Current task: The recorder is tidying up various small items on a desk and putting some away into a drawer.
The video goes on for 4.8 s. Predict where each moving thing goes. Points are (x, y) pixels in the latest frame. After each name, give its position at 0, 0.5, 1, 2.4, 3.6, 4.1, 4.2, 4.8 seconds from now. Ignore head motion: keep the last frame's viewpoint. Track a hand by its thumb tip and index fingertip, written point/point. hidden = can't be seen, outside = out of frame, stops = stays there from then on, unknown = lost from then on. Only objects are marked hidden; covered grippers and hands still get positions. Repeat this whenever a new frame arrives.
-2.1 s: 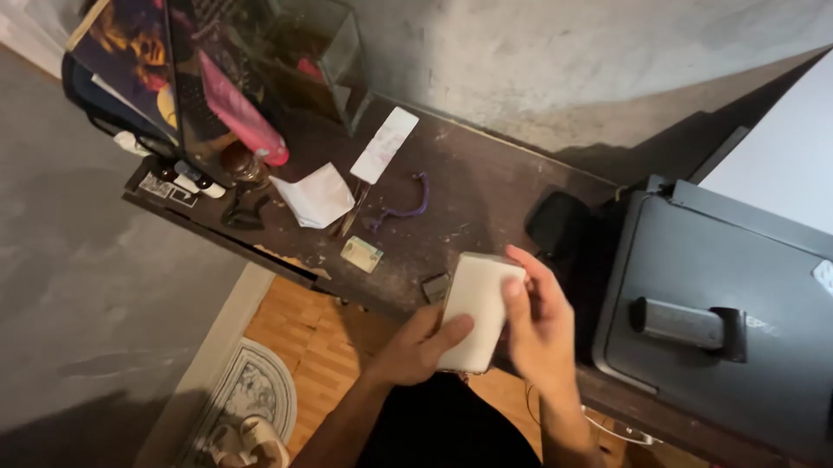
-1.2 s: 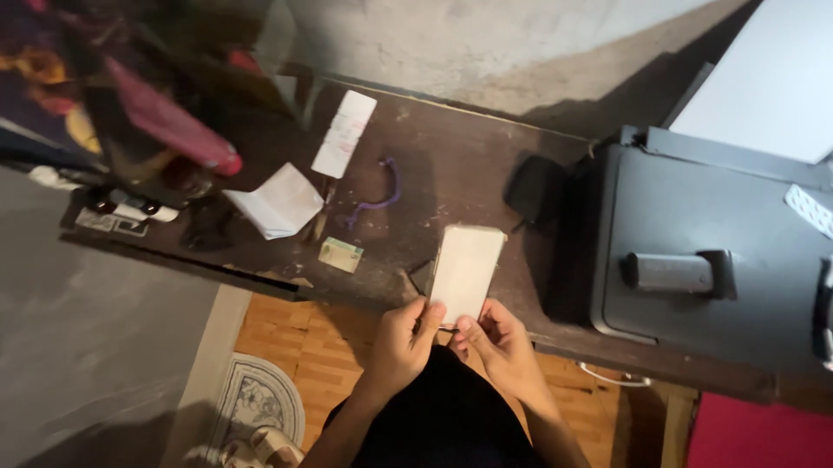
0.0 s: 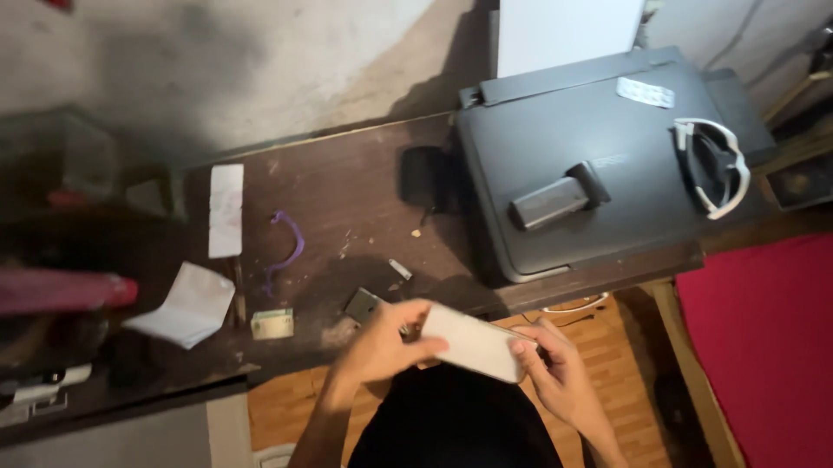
white phone case: (476, 344) (519, 338) (585, 326) (435, 298) (351, 198) stops
black zippered pouch: (428, 178) (428, 178) (428, 178) (428, 178) (439, 160) (408, 165) (413, 183) (435, 223)
black and white braided bracelet: hidden (450, 320) hidden hidden hidden (382, 240) (371, 247) hidden
left hand: (446, 345)/(448, 319) (439, 278)/(482, 296) (482, 364)/(503, 384) (428, 305)/(432, 298) (457, 206)/(444, 154) (395, 179)/(394, 185) (388, 190)/(390, 200) (435, 195)/(420, 178)
right hand: (517, 345)/(510, 337) (571, 341)/(559, 329) (572, 364)/(584, 312) (493, 338)/(459, 356) (479, 365)/(470, 361) (490, 357)/(481, 354) stops

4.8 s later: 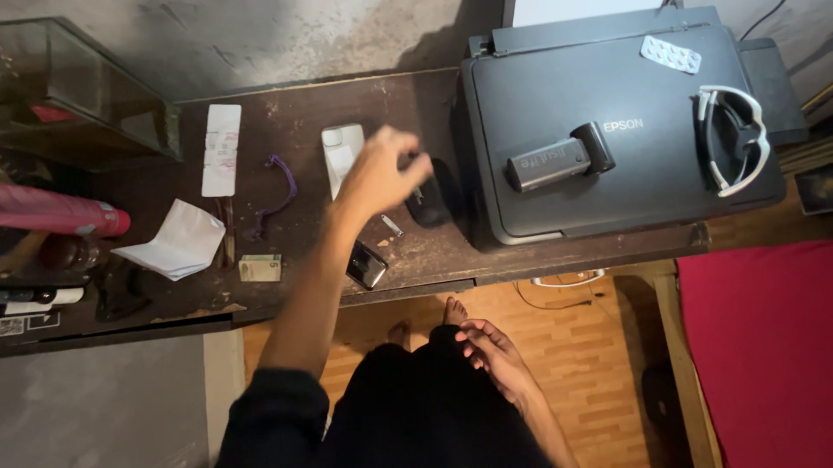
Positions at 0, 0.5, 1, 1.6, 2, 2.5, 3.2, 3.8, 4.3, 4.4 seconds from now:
black zippered pouch: (427, 192) (433, 169) (430, 167) (397, 170) stops
black and white braided bracelet: hidden hidden hidden (312, 279) (298, 336) (340, 363) (424, 448) outside outside outside
left hand: (428, 163)/(415, 145) (427, 212)/(406, 150) (438, 209)/(431, 156) (303, 255)/(306, 242) (268, 325)/(279, 298) (323, 369)/(334, 336) (396, 445)/(399, 437) outside (230, 428)/(224, 413) (144, 375)/(137, 362)
right hand: (472, 332)/(464, 328) (468, 333)/(461, 330) (461, 335)/(453, 332) (438, 320)/(430, 308) (351, 303)/(349, 291) (354, 361)/(352, 335) (450, 464)/(453, 459) outside outside outside

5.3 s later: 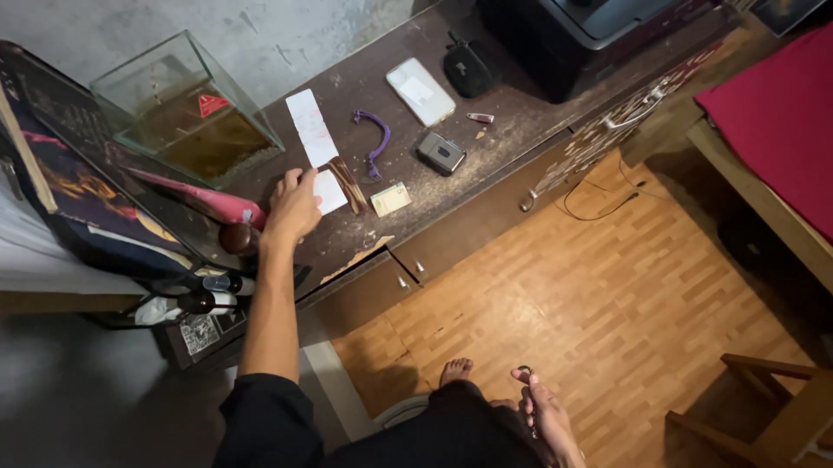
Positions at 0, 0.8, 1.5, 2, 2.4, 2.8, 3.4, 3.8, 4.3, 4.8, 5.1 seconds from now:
black and white braided bracelet: (527, 380) (518, 384) (518, 386) (509, 390) (509, 389) (527, 401) (543, 410) (529, 410) (509, 410) (524, 371) (443, 248)
white paper strip with red print: (311, 127) (310, 121) (309, 102) (298, 157) (368, 228) (393, 256) (484, 374) (499, 391) (481, 423) (503, 399) (437, 276)
left hand: (320, 201)/(313, 171) (329, 142)/(321, 130) (321, 134)/(308, 118) (322, 196)/(290, 169) (381, 250)/(354, 219) (400, 274)/(387, 244) (484, 364)/(501, 371) (510, 405)/(515, 387) (499, 406)/(511, 391) (506, 372)/(514, 361) (431, 251)/(428, 243)
right hand: (534, 377)/(513, 373) (515, 389)/(506, 385) (516, 395)/(508, 385) (510, 400)/(508, 391) (517, 398)/(511, 389) (534, 396)/(525, 385) (551, 410)/(558, 381) (537, 410)/(538, 390) (502, 410)/(499, 386) (515, 362)/(502, 347) (529, 311)/(509, 306)

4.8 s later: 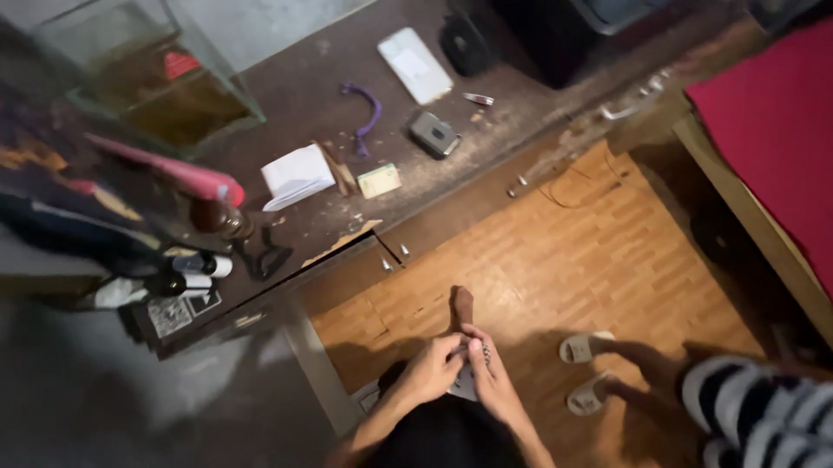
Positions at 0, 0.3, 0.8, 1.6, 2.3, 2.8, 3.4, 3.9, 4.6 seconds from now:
black zippered pouch: (466, 45) (466, 45) (466, 45) (466, 45) (508, 54) (507, 70) (757, 141) (824, 196) outside
black and white braided bracelet: (484, 351) (409, 229) (332, 74) (351, 114) stops
white paper strip with red print: (462, 377) (402, 256) (340, 110) (378, 131) stops
wooden drawer with white handle: (631, 101) (631, 101) (631, 101) (631, 101) (680, 98) (662, 127) (671, 164) (729, 154) (729, 154)
white checkered cloth: hidden hidden hidden hidden hidden (657, 112) (657, 112) (657, 112) (684, 151)
left hand: (466, 353)/(474, 342) (397, 230)/(394, 221) (331, 76)/(327, 86) (495, 135)/(460, 76) (546, 40)/outside (564, 35)/(535, 30) (813, 104)/(796, 97) outside (670, 181)/(721, 143)
right hand: (475, 343)/(464, 328) (493, 294)/(475, 287) (535, 249)/(522, 248) (634, 136)/(635, 131) (684, 105)/(691, 101) (675, 144)/(671, 139) (700, 229)/(699, 218) outside/(821, 183) outside

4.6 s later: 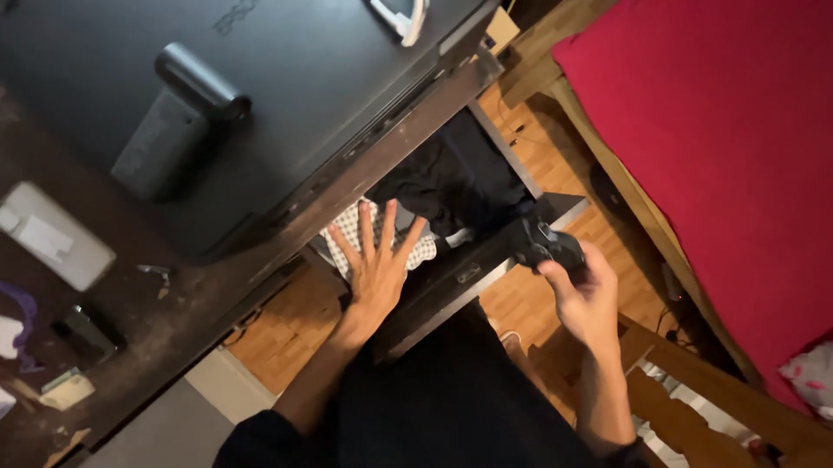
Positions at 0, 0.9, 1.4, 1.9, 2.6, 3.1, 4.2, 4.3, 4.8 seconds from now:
black zippered pouch: (549, 247) (446, 262) (403, 287) (392, 295) (406, 286) stops
small dark rectangular device: (88, 333) (88, 333) (88, 333) (88, 333) (146, 339) (413, 264) (437, 257) stops
white checkered cloth: (377, 241) (363, 232) (376, 234) (370, 242) (370, 242) (370, 242) (367, 236) (372, 235) (350, 241)
left hand: (388, 262)/(422, 219) (382, 250)/(402, 225) (379, 279)/(368, 249) (279, 330)/(278, 325) (170, 355)/(106, 337) (387, 316)/(362, 279) (415, 233)/(420, 197) (416, 238)/(422, 204) (258, 159)/(219, 137)
right hand: (543, 264)/(553, 243) (451, 260)/(441, 240) (415, 287)/(397, 280) (386, 306)/(383, 294) (414, 283)/(409, 268) (421, 280)/(406, 252) (470, 237)/(465, 228) (471, 227)/(468, 215) (470, 195)/(470, 182)

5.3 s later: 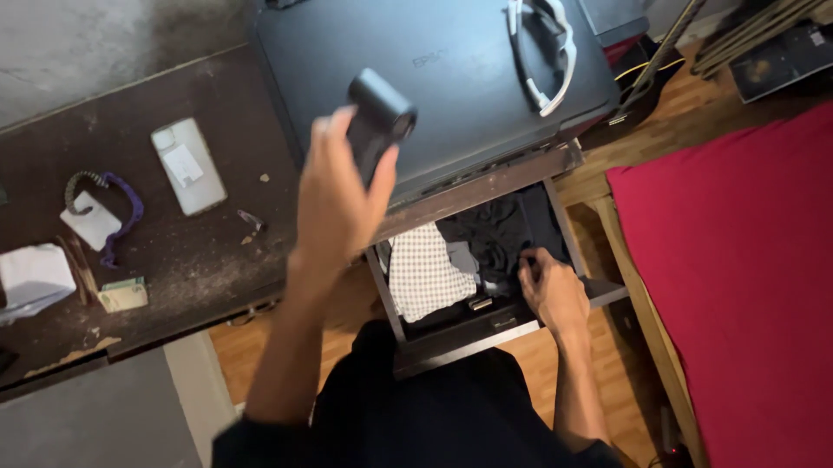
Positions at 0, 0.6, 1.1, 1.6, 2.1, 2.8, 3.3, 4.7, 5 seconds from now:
grey JisuLife handheld fan: (374, 127) (424, 293) (457, 281) (512, 280) (514, 282) (502, 290) hidden (504, 285) (501, 282)
dark navy garment: (538, 226) (538, 226) (538, 226) (538, 226) (538, 226) (531, 232) (556, 265) (538, 218) (538, 218)
left hand: (397, 155)/(353, 113) (440, 310)/(419, 297) (458, 291)/(460, 263) (513, 289)/(509, 266) (505, 282)/(511, 272) (487, 300)/(505, 276) (501, 285)/(526, 275) (493, 270)/(512, 259) (459, 290)/(475, 274)
right hand: (521, 266)/(527, 254) (532, 232)/(533, 224) (531, 247)/(534, 237) (560, 231)/(556, 227) (530, 289)/(538, 267) (525, 287)/(522, 275) (600, 276)/(582, 263) (529, 274)/(527, 272) (521, 278)/(519, 267)

